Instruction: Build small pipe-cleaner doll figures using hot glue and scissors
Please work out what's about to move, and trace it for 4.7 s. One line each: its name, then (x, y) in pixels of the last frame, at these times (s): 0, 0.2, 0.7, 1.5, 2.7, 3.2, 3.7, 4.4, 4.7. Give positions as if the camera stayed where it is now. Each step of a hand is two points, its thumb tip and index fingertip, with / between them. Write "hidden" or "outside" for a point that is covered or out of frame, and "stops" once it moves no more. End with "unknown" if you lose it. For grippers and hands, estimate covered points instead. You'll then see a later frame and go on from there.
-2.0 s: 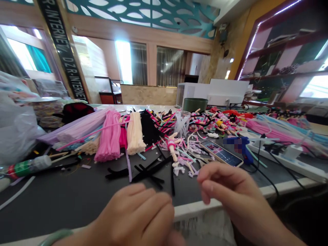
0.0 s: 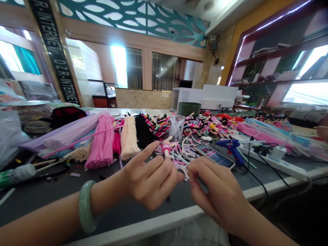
left hand: (179, 177)/(172, 169) (181, 175)/(171, 169) (172, 168)/(169, 166) (171, 165)/(169, 167) (172, 171)/(173, 172) (172, 171)/(174, 172) (171, 168)/(173, 168) (172, 172)/(173, 174) (171, 171)/(173, 174)
right hand: (195, 177)/(191, 185) (197, 174)/(193, 181) (195, 172)/(194, 176) (197, 179)/(197, 179) (178, 171)/(175, 169) (178, 172)/(177, 173) (179, 171)/(176, 171) (177, 173)/(175, 173) (177, 173)/(175, 174)

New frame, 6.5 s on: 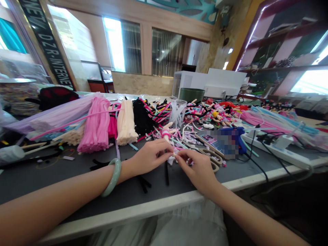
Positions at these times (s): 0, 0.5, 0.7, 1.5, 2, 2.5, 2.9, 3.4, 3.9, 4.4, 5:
blue hot glue gun: (235, 135) (235, 135) (235, 135) (235, 135) (235, 135) (235, 135) (235, 135) (235, 135) (228, 130) (219, 122) (200, 134)
small cream pipe-cleaner piece: (174, 154) (177, 152) (178, 153) (178, 153) (177, 153) (178, 152) (178, 152) (175, 149) (172, 146) (166, 142) (162, 137)
left hand: (172, 154)/(173, 155) (177, 161)/(172, 156) (177, 157)/(174, 158) (177, 158)/(172, 154) (176, 156)/(175, 155) (174, 153)/(174, 153) (172, 153)/(174, 155) (172, 150)/(172, 153) (169, 150)/(168, 154) (166, 142)/(164, 148) (161, 138)/(160, 141)
right hand: (178, 156)/(177, 158) (183, 157)/(181, 157) (184, 159)/(181, 156) (184, 162)/(181, 159) (186, 160)/(181, 157) (186, 155)/(184, 156) (186, 155)/(183, 157) (239, 145)/(255, 153) unknown

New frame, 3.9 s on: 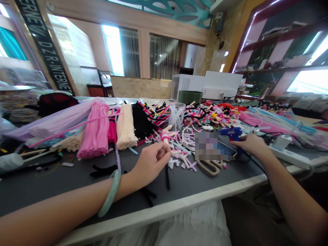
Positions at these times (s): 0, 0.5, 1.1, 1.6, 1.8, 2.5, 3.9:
blue hot glue gun: (227, 132) (217, 125) (199, 137) (186, 151) (184, 153) stops
small cream pipe-cleaner piece: (171, 150) (166, 146) (162, 141) stops
left hand: (169, 154)/(168, 158) (165, 146)/(164, 152) (161, 141)/(160, 145) stops

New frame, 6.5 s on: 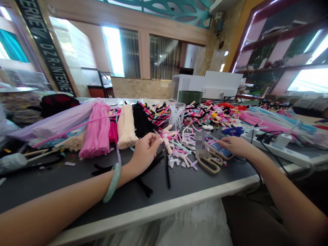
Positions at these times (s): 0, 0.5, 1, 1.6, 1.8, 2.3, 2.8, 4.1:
small cream pipe-cleaner piece: (161, 139) (162, 140) (161, 140) (162, 141) (162, 140) (162, 141) (163, 141) (168, 143)
left hand: (161, 140)/(160, 143) (161, 140)/(160, 143) (162, 140)/(160, 143) (162, 140)/(160, 144) (161, 140)/(160, 143) (162, 140)/(160, 144) (163, 142)/(162, 145) (168, 141)/(165, 147)
right hand: (217, 141)/(219, 146) (220, 137)/(230, 149) unknown

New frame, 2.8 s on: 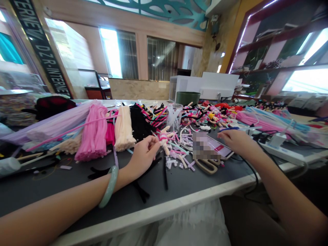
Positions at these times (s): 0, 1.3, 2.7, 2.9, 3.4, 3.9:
small cream pipe-cleaner piece: (160, 143) (165, 144) (167, 147) stops
left hand: (160, 143)/(159, 147) (165, 143)/(162, 148) (167, 143)/(163, 151) stops
right hand: (219, 134)/(219, 139) (237, 157)/(248, 159) (226, 158)/(229, 149) (225, 158)/(228, 148) (220, 157)/(227, 150) (232, 151)/(239, 147)

